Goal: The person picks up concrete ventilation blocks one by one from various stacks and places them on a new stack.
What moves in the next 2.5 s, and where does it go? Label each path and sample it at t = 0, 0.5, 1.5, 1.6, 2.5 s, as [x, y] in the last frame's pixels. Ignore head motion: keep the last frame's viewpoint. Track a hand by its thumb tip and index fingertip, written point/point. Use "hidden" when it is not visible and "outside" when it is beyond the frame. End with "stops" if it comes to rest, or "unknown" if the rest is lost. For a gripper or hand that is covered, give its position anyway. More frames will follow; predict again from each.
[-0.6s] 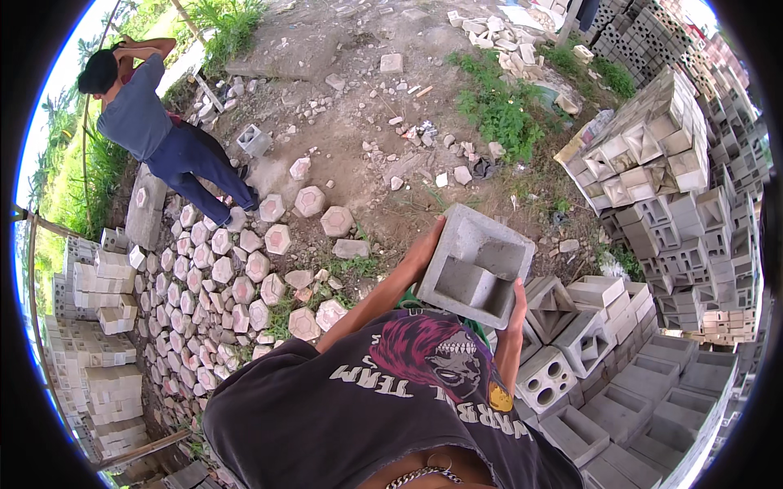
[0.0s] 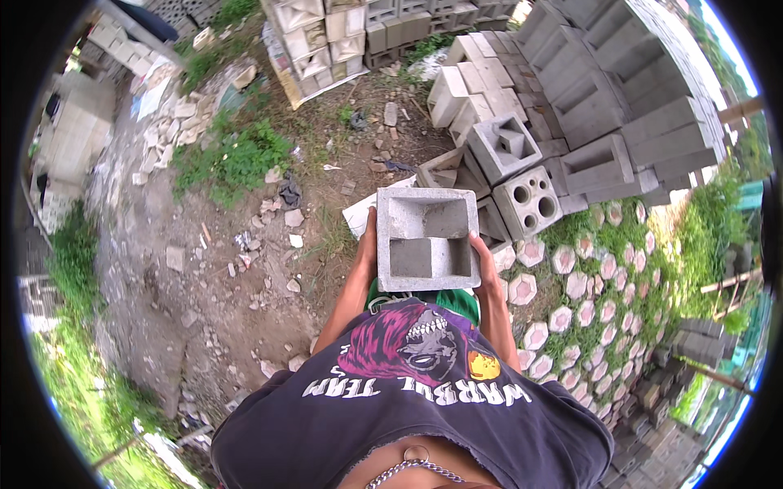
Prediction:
gray square concrete ventilation block: [427, 240] [437, 237] [447, 192] [442, 196] [447, 184]
left hand: [369, 210]/[392, 213] [418, 179]/[428, 204] [449, 151]/[451, 172] [443, 170]/[440, 183] [452, 162]/[438, 159]
right hand: [473, 235]/[454, 235] [470, 262]/[458, 260] [448, 213]/[452, 233] [443, 215]/[445, 230] [451, 203]/[458, 216]

